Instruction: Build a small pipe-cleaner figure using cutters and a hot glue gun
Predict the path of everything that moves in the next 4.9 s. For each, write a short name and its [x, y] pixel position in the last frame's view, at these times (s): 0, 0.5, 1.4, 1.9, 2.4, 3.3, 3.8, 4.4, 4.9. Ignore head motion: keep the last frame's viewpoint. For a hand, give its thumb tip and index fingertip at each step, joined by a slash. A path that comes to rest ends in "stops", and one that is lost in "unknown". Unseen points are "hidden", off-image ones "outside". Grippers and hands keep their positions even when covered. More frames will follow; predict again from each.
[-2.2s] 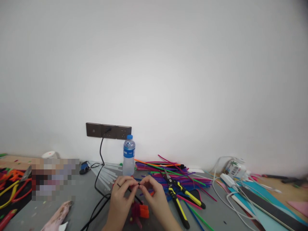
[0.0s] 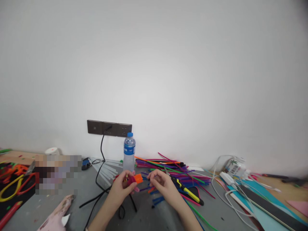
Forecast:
pink and orange pipe-cleaner figure: [135, 180] [137, 183] [138, 186] [138, 183] [138, 182] [148, 171] [146, 192] [143, 194] [142, 200]
long black pipe cleaner: [110, 189] [110, 189] [110, 189] [110, 189] [110, 189] [110, 189] [110, 189] [121, 181] [118, 180]
tiny black pipe-cleaner piece: [148, 178] [145, 184] [142, 185] [139, 200] [136, 217] stops
left hand: [138, 182]/[132, 179] [139, 185]/[135, 171] [137, 180]/[136, 176] [136, 180]/[130, 165] [140, 185]/[134, 167] [140, 182]/[137, 190] [131, 172]/[130, 182] [117, 183]/[122, 170] [119, 173]/[122, 171]
right hand: [150, 178]/[152, 180] [146, 183]/[147, 184] [145, 185]/[144, 186] [145, 184]/[146, 184] [141, 190]/[142, 187] [148, 175]/[151, 176] [147, 195]/[152, 191] [147, 194]/[151, 193] [147, 199]/[149, 199]

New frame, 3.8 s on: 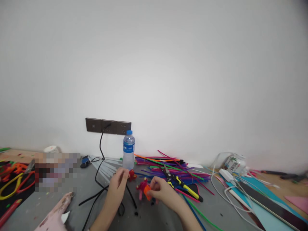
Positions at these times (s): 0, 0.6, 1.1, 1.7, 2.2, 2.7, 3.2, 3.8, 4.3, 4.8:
pink and orange pipe-cleaner figure: [145, 189] [143, 191] [142, 197] [142, 197] [142, 197] [142, 197] [141, 196] [141, 195] [143, 197] [142, 191]
pink hot glue gun: [53, 218] [53, 218] [53, 218] [53, 218] [53, 218] [47, 230] [132, 180] [168, 199] [163, 196] [169, 193]
long black pipe cleaner: [107, 187] [121, 178] [117, 178] [121, 178] [104, 192] [108, 200] [108, 200] hidden hidden hidden
left hand: [130, 169]/[129, 180] [117, 180]/[121, 168] [119, 171]/[121, 169] [120, 174]/[123, 162] [132, 178]/[138, 169] outside/[127, 219] outside [131, 195]/[142, 188] [135, 199]/[140, 191] [137, 194]/[143, 187]
right hand: [147, 192]/[151, 188] [146, 191]/[150, 190] [147, 195]/[148, 196] [159, 169]/[162, 175] [150, 170]/[152, 176] outside/[66, 213] [127, 196]/[124, 193] [167, 202]/[157, 212] [164, 200]/[156, 207] [170, 196]/[157, 194]

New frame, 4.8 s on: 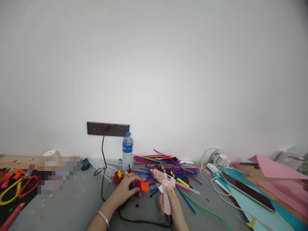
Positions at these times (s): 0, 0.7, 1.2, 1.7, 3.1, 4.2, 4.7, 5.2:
pink and orange pipe-cleaner figure: [141, 185] [138, 179] [138, 180] [138, 180] [138, 177] [138, 177] [138, 178] [140, 183]
pink hot glue gun: [165, 184] [158, 187] [158, 188] [158, 188] [158, 190] [158, 190] [157, 190] [160, 192]
left hand: [138, 189]/[142, 182] [133, 183]/[137, 177] [135, 184]/[138, 178] [134, 184]/[137, 178] [135, 181]/[136, 177] [135, 181]/[136, 177] [135, 181]/[135, 177] [138, 186]/[139, 180]
right hand: [166, 186]/[155, 188] [159, 193]/[152, 198] [158, 194]/[151, 200] [158, 194]/[151, 200] [157, 197]/[151, 202] [157, 196]/[152, 204] [155, 197]/[151, 206] [158, 199]/[156, 212]

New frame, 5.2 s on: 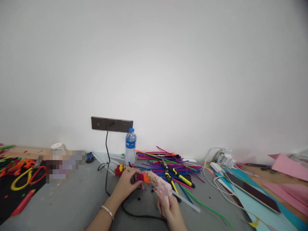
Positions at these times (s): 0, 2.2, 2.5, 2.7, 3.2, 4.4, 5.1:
pink and orange pipe-cleaner figure: [142, 178] [147, 187] stops
pink hot glue gun: [162, 188] [78, 196] stops
tiny black pipe-cleaner piece: [139, 199] [139, 199] [139, 199] [139, 199] hidden [150, 166] [144, 172]
right hand: [160, 194]/[157, 206] [109, 190]/[111, 185] [141, 195]/[142, 195] [139, 201]/[139, 198] [140, 191]/[140, 192] [150, 166]/[150, 165] [148, 174]/[146, 171]

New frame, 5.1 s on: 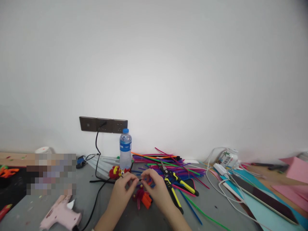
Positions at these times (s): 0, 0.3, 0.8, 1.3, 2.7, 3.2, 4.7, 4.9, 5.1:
tiny black pipe-cleaner piece: [140, 180] [140, 180] [138, 180] [139, 182] [146, 190] [145, 190] hidden hidden hidden
left hand: [137, 179]/[138, 184] [138, 180]/[138, 186] [138, 179]/[138, 186] [136, 179]/[135, 187] [139, 192]/[143, 193] [138, 191]/[143, 193] [141, 189]/[146, 194] stops
right hand: [145, 182]/[142, 179] [144, 182]/[139, 180] [141, 180]/[138, 182] [142, 181]/[141, 183] [151, 190]/[148, 193] [150, 192]/[147, 195] [156, 204]/[151, 202] [155, 204]/[151, 203] [156, 199]/[152, 202]

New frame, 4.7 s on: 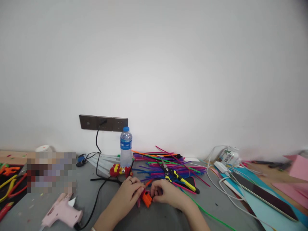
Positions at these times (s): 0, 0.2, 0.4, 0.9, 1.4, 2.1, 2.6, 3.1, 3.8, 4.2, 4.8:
left hand: [142, 187]/[147, 192] [142, 186]/[146, 193] [142, 186]/[146, 193] [141, 187]/[145, 183] [140, 184]/[141, 187] [142, 181]/[141, 187] [142, 181]/[142, 186] [142, 182]/[142, 183] stops
right hand: [157, 201]/[152, 200] [156, 202]/[151, 201] [157, 197]/[152, 199] [151, 181]/[150, 182] [149, 184]/[147, 185] [147, 182]/[144, 185] [147, 179]/[147, 183] stops

